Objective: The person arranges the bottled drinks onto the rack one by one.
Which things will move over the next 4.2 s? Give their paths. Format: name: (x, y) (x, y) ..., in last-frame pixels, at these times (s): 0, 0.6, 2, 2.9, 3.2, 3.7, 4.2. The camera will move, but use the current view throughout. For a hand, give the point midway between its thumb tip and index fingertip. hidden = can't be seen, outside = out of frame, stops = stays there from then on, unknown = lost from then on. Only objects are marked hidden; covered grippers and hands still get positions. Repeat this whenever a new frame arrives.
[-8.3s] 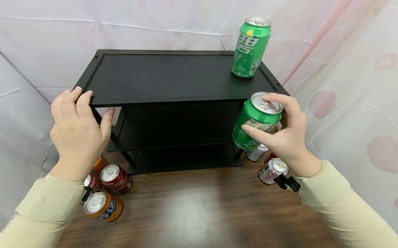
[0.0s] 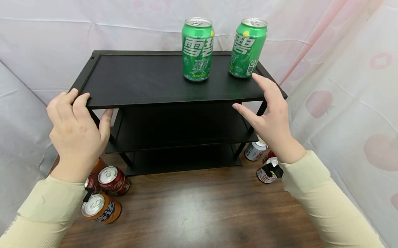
right hand: (243, 91) (252, 104) (262, 131) (265, 146) (268, 150) (273, 155) (276, 159)

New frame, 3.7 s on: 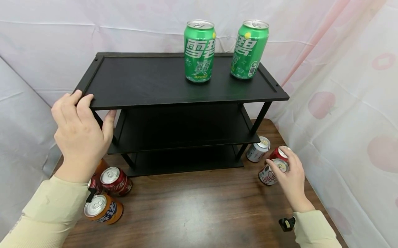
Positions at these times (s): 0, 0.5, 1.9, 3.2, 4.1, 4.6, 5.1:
right hand: (275, 156) (278, 160) (272, 167) (272, 168) (271, 170) (270, 173) (269, 174)

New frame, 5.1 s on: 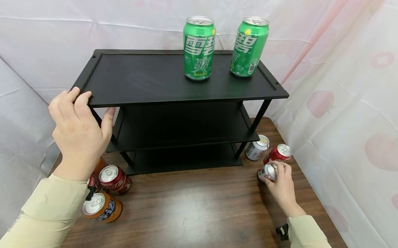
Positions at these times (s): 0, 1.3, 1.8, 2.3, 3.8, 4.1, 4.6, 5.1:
white Coca-Cola can: (268, 172) (267, 173) (267, 173) (266, 172) (268, 159) (268, 155) (267, 149) (264, 142)
right hand: (268, 172) (267, 172) (268, 171) (266, 170) (268, 153) (269, 148) (270, 141) (267, 133)

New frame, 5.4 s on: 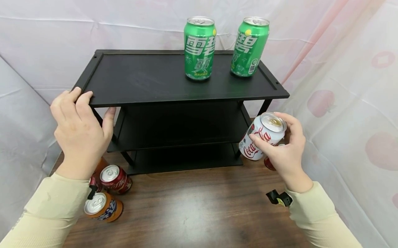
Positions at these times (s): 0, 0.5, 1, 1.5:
white Coca-Cola can: (262, 136) (258, 125) (253, 114) (242, 102)
right hand: (265, 126) (260, 112) (252, 101) (239, 91)

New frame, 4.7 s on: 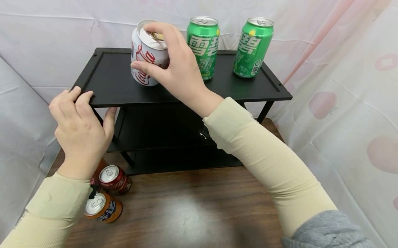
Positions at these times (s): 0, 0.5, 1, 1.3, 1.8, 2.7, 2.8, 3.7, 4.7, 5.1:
white Coca-Cola can: (150, 54) (141, 51) (136, 50) stops
right hand: (137, 46) (128, 41) (130, 44) (130, 45) (130, 44) (129, 37) (130, 36) (169, 60) (214, 110) (222, 125)

